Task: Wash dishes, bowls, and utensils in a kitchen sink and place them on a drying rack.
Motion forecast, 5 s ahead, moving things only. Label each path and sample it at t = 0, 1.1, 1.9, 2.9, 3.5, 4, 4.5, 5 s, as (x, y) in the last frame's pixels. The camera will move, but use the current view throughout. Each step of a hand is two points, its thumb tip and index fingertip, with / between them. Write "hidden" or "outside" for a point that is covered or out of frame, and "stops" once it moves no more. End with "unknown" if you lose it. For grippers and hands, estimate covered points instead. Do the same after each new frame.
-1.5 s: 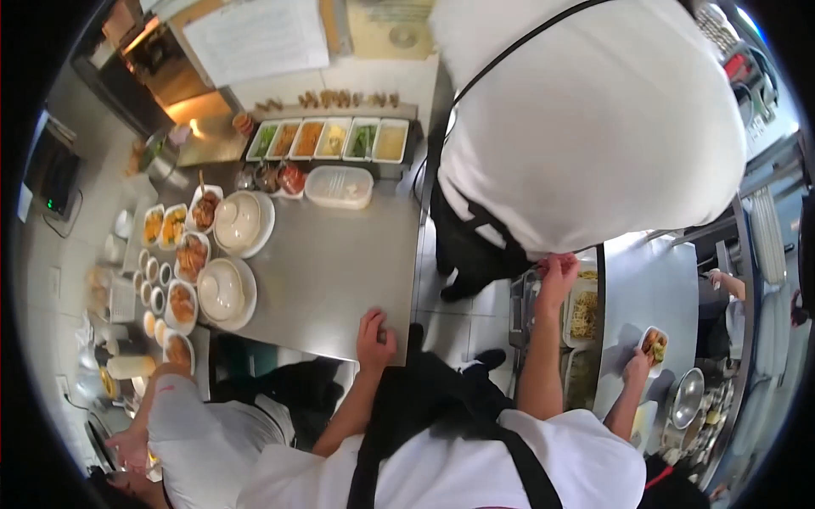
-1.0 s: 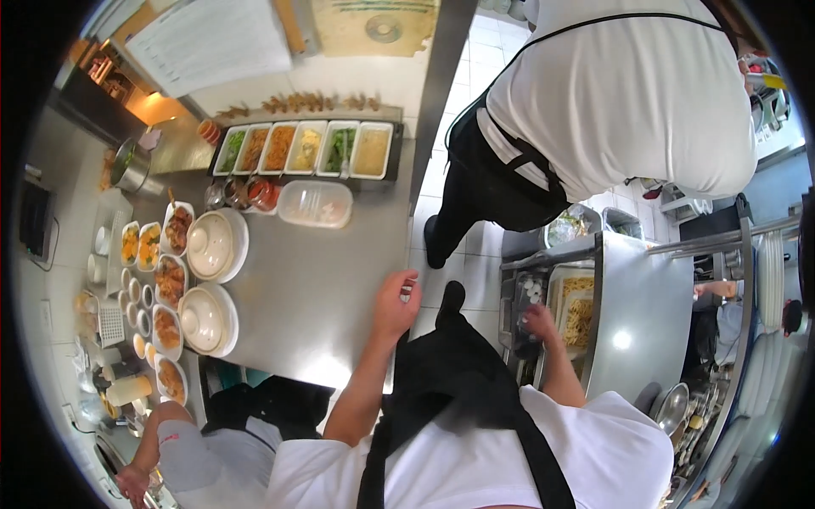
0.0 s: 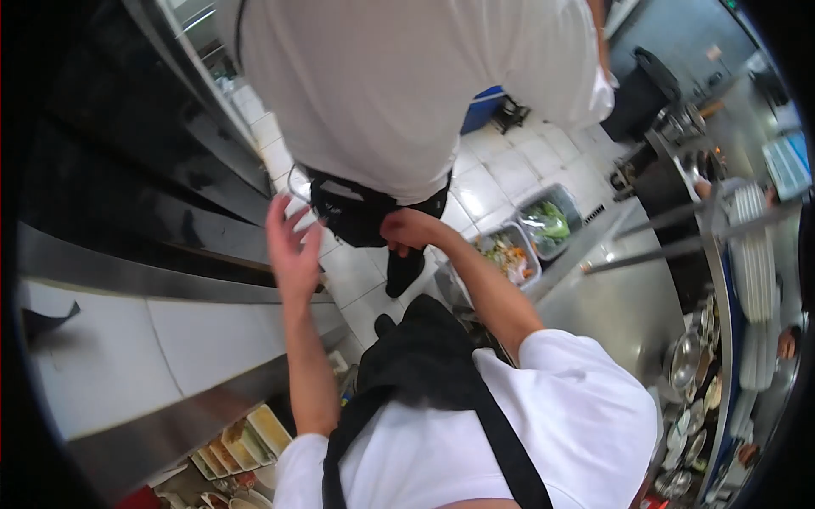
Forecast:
small round white sauce cup: hidden hidden hidden (148, 78) (148, 78) (158, 72) (215, 20) (217, 18)
left hand: (321, 225)/(286, 196) (229, 83)/(231, 79) (237, 137)/(237, 143) (209, 14)/(210, 17) (159, 45)/(154, 46) (154, 66)/(153, 68) (192, 20)/(187, 22) (149, 64)/(146, 69)
right hand: (388, 236)/(386, 238) (317, 108)/(324, 105) (282, 26)/(285, 25) (240, 7)/(239, 8) outside outside (214, 19)/(215, 21) (218, 19)/(221, 20)

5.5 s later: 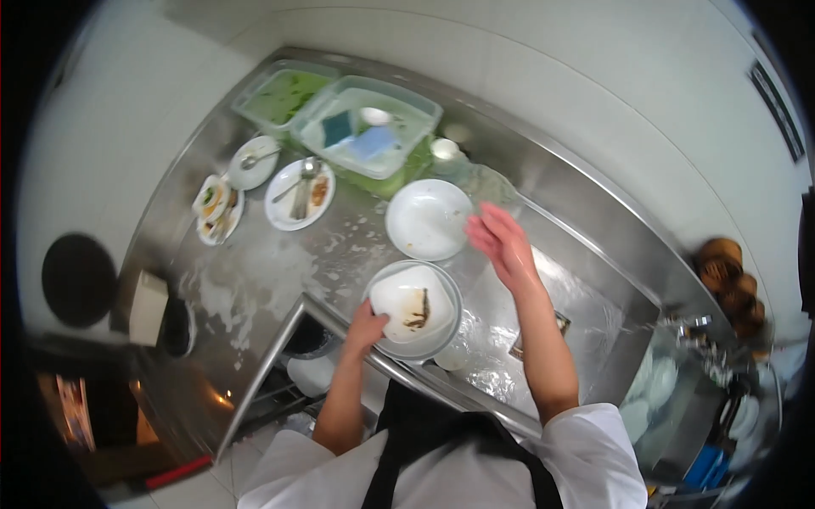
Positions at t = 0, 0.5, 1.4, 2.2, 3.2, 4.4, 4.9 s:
rounded square white dish: (406, 305) (604, 331) (616, 334) (557, 406) stops
round white deep plate: (414, 309) (414, 309) (414, 309) (500, 332) (615, 339) (517, 266) (517, 266)
round white deep plate: hidden hidden hidden (502, 336) (589, 332) (608, 339) (545, 366)
left hand: (386, 314)/(382, 295) (588, 324)/(591, 315) (594, 317)/(588, 284) (471, 353)/(466, 319) (568, 340)/(570, 324) (575, 336)/(578, 323) (505, 288)/(494, 271)
right hand: (490, 219)/(483, 208) (649, 332)/(644, 328) (614, 349)/(611, 346) (643, 329)/(640, 322) (630, 348)/(637, 341) (608, 365)/(606, 363) (564, 378)/(567, 374)

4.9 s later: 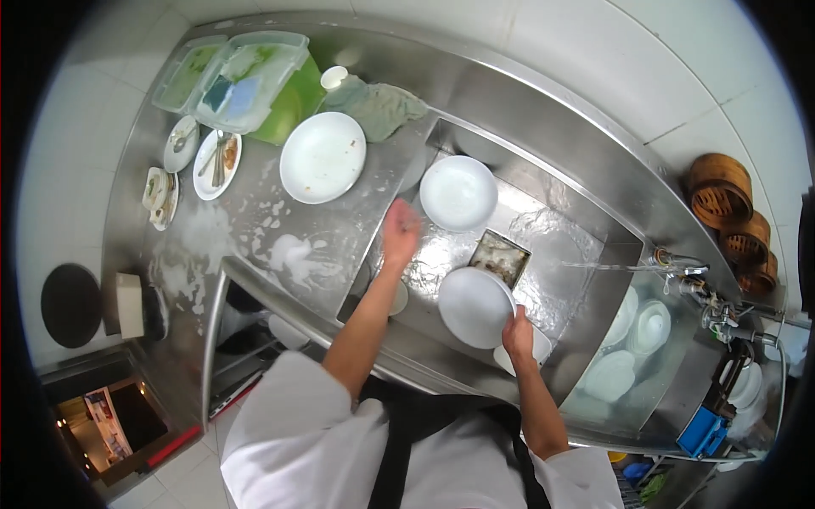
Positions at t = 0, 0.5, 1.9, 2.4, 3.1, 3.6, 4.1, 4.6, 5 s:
round white deep plate: (476, 307) (431, 296) (415, 292) (425, 245) hidden hidden hidden hidden hidden
round white shallow bowl: (322, 157) (326, 172) (464, 196) (466, 199) (447, 191) stops
bunch of metal spoons and forks: (216, 159) (216, 159) (216, 159) (216, 159) (189, 159) (193, 169) (172, 161) (183, 175) (358, 261)
sauce-stained spoon and fork: hidden hidden hidden (153, 213) (153, 213) (153, 213) (159, 201) (165, 199) (261, 222)
left hand: (409, 220)/(395, 202) (306, 207)/(304, 195) (385, 293)/(378, 293) (399, 261)/(398, 259) (193, 185)/(183, 180) (203, 190)/(201, 187) (164, 214)/(160, 211) (168, 214)/(161, 208) (154, 237)/(156, 237)
right hand: (510, 316)/(515, 310) (531, 257)/(530, 247) (493, 211)/(503, 205) (490, 226)/(492, 218) (507, 218)/(499, 221) (277, 196)/(281, 196) (181, 163)/(185, 159) (187, 192)/(196, 190) (366, 289)/(371, 281)

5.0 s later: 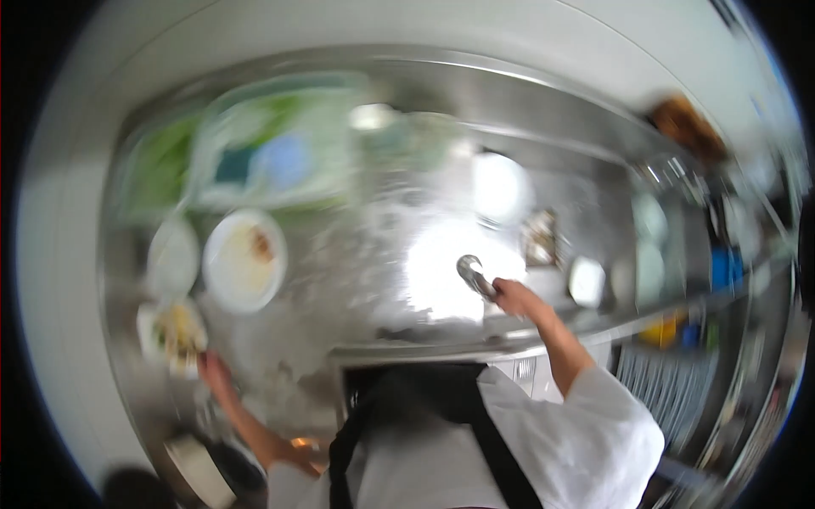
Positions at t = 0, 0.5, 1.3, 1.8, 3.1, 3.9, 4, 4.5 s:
bunch of metal spoons and forks: (476, 276) (552, 245) (578, 265) (563, 248) (607, 214) (638, 215) stops
sauce-stained spoon and fork: (352, 281) (544, 248) (528, 233) (544, 248) (568, 216) (594, 215) (590, 209) (589, 208)
left hand: (208, 351)/(210, 350) (547, 267)/(542, 269) (526, 250)/(518, 241) (543, 266)/(541, 271) (585, 237)/(577, 245) (595, 224)/(596, 228) stops
right hand: (496, 296)/(493, 289) (539, 261)/(542, 256) (564, 266)/(561, 265) (553, 260)/(553, 259) (584, 225)/(583, 233) (591, 212)/(590, 217) (591, 211)/(587, 217) (595, 201)/(591, 202)

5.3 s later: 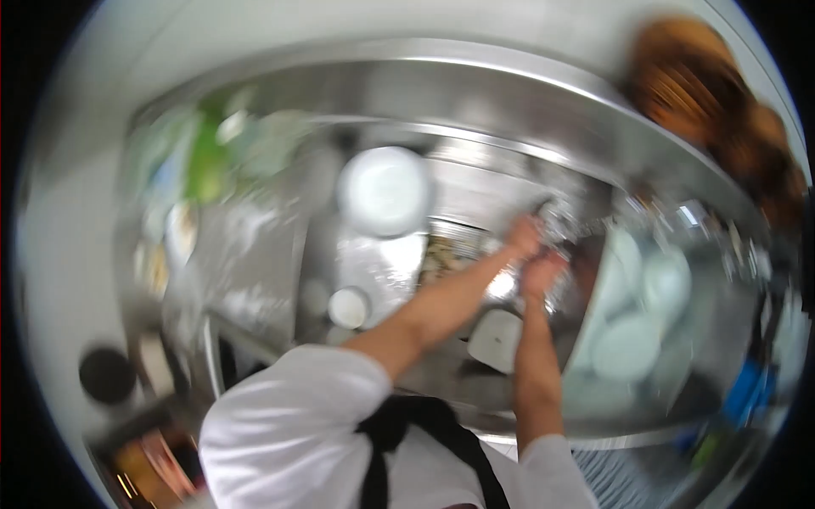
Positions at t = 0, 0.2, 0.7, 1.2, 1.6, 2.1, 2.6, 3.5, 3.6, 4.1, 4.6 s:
bunch of metal spoons and forks: (555, 227) (535, 253) (527, 246) (538, 247) (521, 242) (534, 250) (538, 269) (557, 269) (549, 262) (552, 254) (572, 245)
left hand: (539, 239)/(536, 230) (528, 258)/(524, 254) (528, 259)/(527, 265) (522, 259)/(509, 257) (519, 264)/(507, 263) (525, 269)/(514, 271) (523, 293)/(515, 288) (532, 262)/(533, 278) (548, 270)/(538, 280) (552, 278)/(557, 266) (582, 267)/(570, 248)
right hand: (533, 258)/(545, 253) (527, 272)/(535, 267) (556, 266)/(556, 266) (534, 301)/(540, 302) (537, 287)/(540, 291) (542, 279)/(548, 278) (557, 260)/(561, 268) (541, 288)/(536, 287) (543, 285)/(539, 288) (583, 229)/(577, 245) (544, 283)/(571, 265)

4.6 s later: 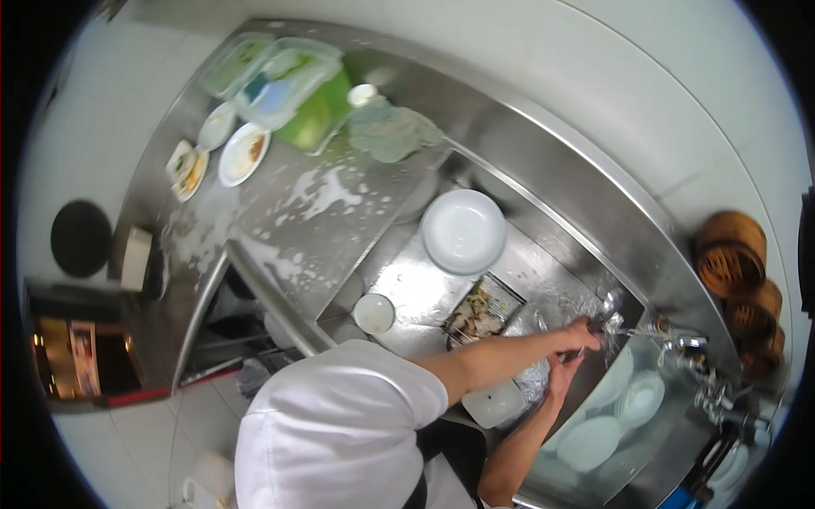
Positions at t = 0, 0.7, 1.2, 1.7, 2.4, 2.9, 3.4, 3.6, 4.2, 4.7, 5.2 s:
bunch of metal spoons and forks: (602, 324) (564, 353) (235, 53) hidden hidden hidden hidden hidden hidden hidden hidden
white plate with food scraps: (243, 154) (243, 154) (250, 153) (170, 222) (134, 259) (238, 173) stops
small square sauce dish: hidden (176, 192) (176, 192) (176, 192) (176, 192) (195, 189) (177, 276) (170, 315) (145, 280) (265, 240) (496, 322)
small round white condiment cup: (181, 162) (181, 162) (181, 162) (181, 162) (181, 162) (181, 162) (183, 177) (167, 184) (150, 250) (463, 297) (548, 310)
left hand: (598, 345)/(591, 324) (230, 201)/(229, 199) (250, 177)/(246, 182) (163, 238)/(160, 236) (158, 293)/(160, 293) (183, 190)/(181, 189) (170, 279)/(172, 275) (163, 315)/(165, 311) (146, 286)/(138, 282) (253, 240)/(252, 220) (495, 325)/(500, 315)
right hand: (560, 348)/(587, 340) (562, 384)/(568, 398) (239, 48)/(249, 57) (181, 198)/(192, 199) (145, 253)/(150, 252) (245, 157)/(242, 139) (186, 174)/(186, 175) (170, 185)/(170, 184) (156, 248)/(148, 240) (458, 308)/(470, 297) (578, 304)/(587, 315)

